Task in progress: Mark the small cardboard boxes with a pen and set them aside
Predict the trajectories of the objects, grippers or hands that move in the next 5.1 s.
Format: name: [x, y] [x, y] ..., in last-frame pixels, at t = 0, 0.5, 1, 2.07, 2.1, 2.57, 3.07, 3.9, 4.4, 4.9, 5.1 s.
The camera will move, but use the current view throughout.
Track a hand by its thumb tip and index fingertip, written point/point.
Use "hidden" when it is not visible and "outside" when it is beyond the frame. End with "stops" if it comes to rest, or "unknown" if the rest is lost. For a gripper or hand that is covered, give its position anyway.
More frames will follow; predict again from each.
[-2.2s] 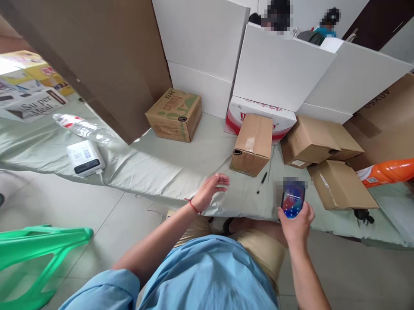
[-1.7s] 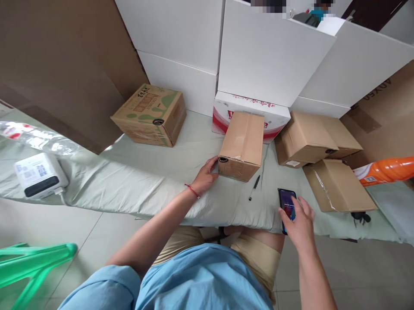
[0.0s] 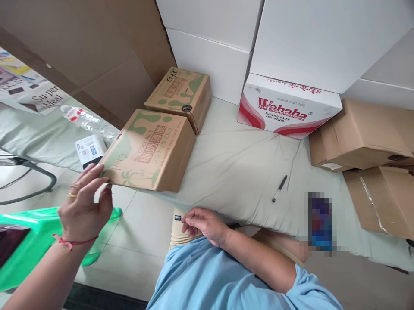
small plain cardboard box: [364, 133] [364, 133] [364, 133] [362, 130] [362, 131] [388, 143] [302, 193] [266, 198] [242, 189] [245, 193] [255, 174]
right hand: [183, 218]/[184, 224] [195, 221]/[196, 223] [314, 225]/[316, 238] [386, 137]/[369, 150] [386, 137]/[369, 150] outside [343, 204]/[331, 203] [302, 220]/[309, 186] [284, 220]/[294, 190] [272, 232]/[285, 190] [301, 211]/[297, 185]

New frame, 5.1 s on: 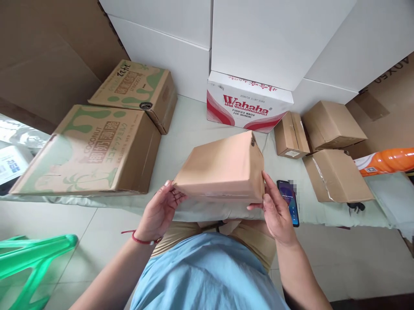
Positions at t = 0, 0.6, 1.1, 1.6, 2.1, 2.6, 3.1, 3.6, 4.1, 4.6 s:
black and clear pen: [253, 176] [253, 176] [253, 176] [253, 176] [253, 176] [253, 176] [253, 182] [270, 188] [309, 226] [313, 231]
small plain cardboard box: [221, 169] [220, 183] [221, 185] [223, 180] [223, 167] [214, 162] [227, 161] [226, 160] [225, 161] [216, 179]
left hand: [171, 180]/[180, 185] [160, 195]/[175, 179] [154, 190]/[181, 177] [164, 186]/[182, 169] [194, 163]/[195, 168] [198, 180]/[190, 151] [211, 210]/[198, 171] [232, 195]/[232, 173] [237, 192]/[256, 180] [231, 204]/[245, 168]
right hand: [265, 196]/[262, 174] [267, 198]/[257, 185] [260, 191]/[258, 181] [262, 194]/[261, 183] [235, 206]/[233, 188] [232, 208]/[219, 201] [259, 181]/[253, 178] [272, 192]/[268, 189] [293, 216]/[295, 218] [299, 217]/[289, 219]

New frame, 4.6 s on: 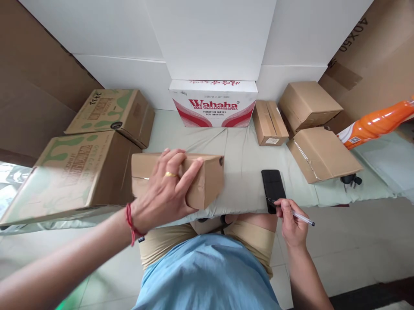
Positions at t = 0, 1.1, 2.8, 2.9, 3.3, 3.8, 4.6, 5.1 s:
black smartphone: [274, 189] [274, 189] [274, 189] [274, 189] [268, 186] [270, 184] [270, 189] [227, 136]
black and clear pen: [294, 214] [205, 187] [245, 177] [247, 174] [239, 168] stops
small plain cardboard box: [179, 179] [185, 205] hidden hidden [214, 131] [209, 113] [217, 123] [212, 122]
left hand: [203, 201]/[207, 164] [204, 230]/[144, 197] unknown
right hand: [281, 202]/[275, 206] [208, 179]/[206, 176] [253, 175]/[249, 167] [255, 176]/[251, 165] [269, 187]/[285, 176] [267, 191]/[288, 186] [266, 199]/[282, 190] [229, 158]/[259, 137]

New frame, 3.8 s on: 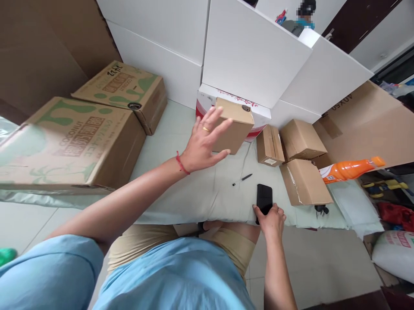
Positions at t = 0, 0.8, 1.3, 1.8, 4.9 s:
black smartphone: [264, 199] [263, 204] [266, 156] [260, 155] [269, 202]
small plain cardboard box: [233, 126] [234, 135] [229, 133] [225, 132] [174, 110]
left hand: [228, 151]/[229, 119] [233, 152]/[243, 144] [233, 152]/[244, 144] [231, 155]/[239, 150] [181, 190]/[180, 182]
right hand: [257, 205]/[274, 204] [256, 212]/[269, 207] [245, 169]/[273, 159] [237, 164]/[267, 155] [305, 143]/[331, 137]

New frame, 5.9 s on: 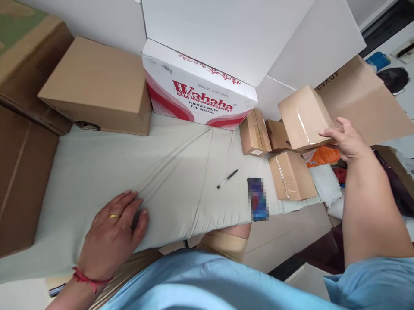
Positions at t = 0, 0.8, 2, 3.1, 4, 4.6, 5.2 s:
small plain cardboard box: [307, 118] [159, 180] [142, 196] [153, 200] [156, 210] [180, 208] [146, 217]
left hand: [146, 211]/[146, 202] [86, 238]/[91, 221] [55, 253]/[86, 252] [93, 233]/[125, 227] [44, 253]/[83, 233] outside/[144, 287] [58, 267]/[53, 231]
right hand: [321, 132]/[330, 118] [203, 205]/[212, 173] [196, 243]/[200, 209] [172, 300]/outside [224, 187]/[222, 179] [233, 192]/[229, 191] [219, 235]/[210, 218]

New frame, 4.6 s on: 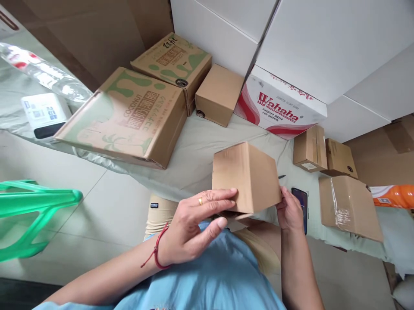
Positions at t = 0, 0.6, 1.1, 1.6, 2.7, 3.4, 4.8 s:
black and clear pen: [281, 177] [281, 177] [281, 177] [281, 177] [328, 174] [301, 171] [298, 174]
small plain cardboard box: [246, 178] [233, 171] [245, 188] [257, 168] [243, 152] stops
left hand: [229, 223]/[234, 205] [198, 175]/[192, 160] [231, 141]/[224, 140] [261, 168]/[269, 162] [243, 182]/[264, 161] [245, 185]/[266, 171] [245, 185]/[265, 172]
right hand: [283, 187]/[276, 187] [271, 209]/[270, 191] [274, 245]/[283, 228] [249, 203]/[257, 179] [323, 168]/[325, 174] [282, 149]/[280, 151] [281, 151]/[277, 157]

